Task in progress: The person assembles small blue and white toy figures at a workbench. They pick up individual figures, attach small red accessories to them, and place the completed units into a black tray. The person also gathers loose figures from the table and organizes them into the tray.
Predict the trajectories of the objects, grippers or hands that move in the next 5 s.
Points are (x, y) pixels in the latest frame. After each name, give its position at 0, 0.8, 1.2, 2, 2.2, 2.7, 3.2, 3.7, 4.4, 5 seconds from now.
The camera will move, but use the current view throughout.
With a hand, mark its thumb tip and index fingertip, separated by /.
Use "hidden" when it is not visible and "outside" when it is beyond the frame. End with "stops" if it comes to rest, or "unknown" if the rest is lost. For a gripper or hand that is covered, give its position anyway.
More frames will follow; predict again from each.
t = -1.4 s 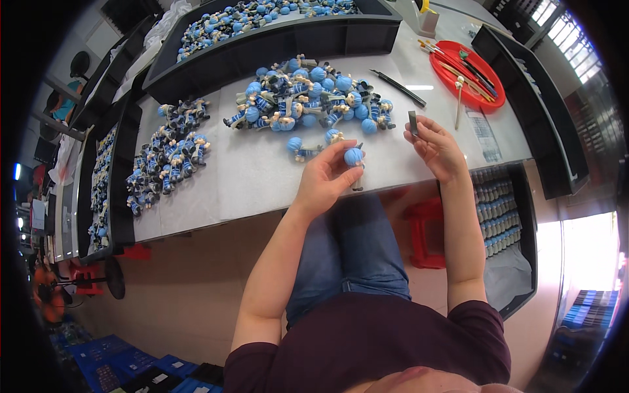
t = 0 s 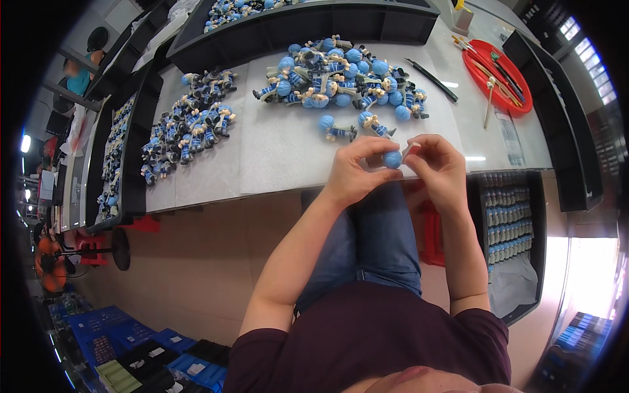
small red and gray sanding strip: (410, 150) (407, 145) (408, 145) (405, 138) (404, 139) (406, 138) (398, 148) (440, 109) (430, 91) (430, 91)
left hand: (398, 174)/(395, 147) (401, 167)/(396, 145) (400, 166)/(393, 144) (395, 165)/(389, 144) (395, 166)/(388, 144) (395, 164)/(388, 143) (394, 164)/(388, 144) (393, 168)/(389, 146) (386, 127)/(402, 123) (383, 128)/(400, 123)
right hand: (407, 157)/(411, 139) (407, 148)/(428, 144) (406, 147)/(427, 145) (404, 146)/(424, 146) (402, 148)/(422, 149) (403, 147)/(424, 147) (400, 149)/(421, 151) (437, 111)/(452, 105) (585, 261)/(556, 267) (562, 356)/(553, 350)

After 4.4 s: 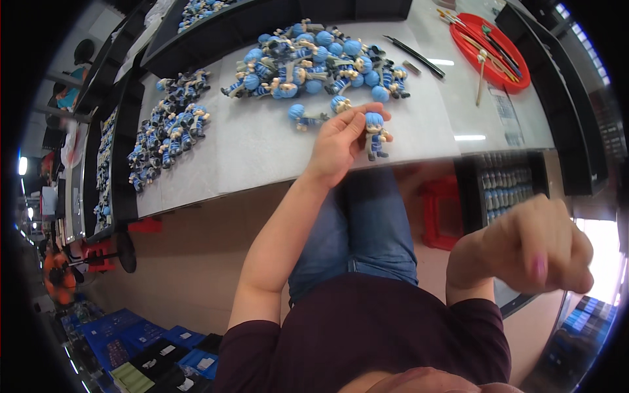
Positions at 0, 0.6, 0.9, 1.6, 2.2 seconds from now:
right hand: (590, 272)/(553, 277) (549, 383)/(542, 370) (551, 375)/(549, 364) (395, 156)/(402, 140) (390, 160)/(394, 149)

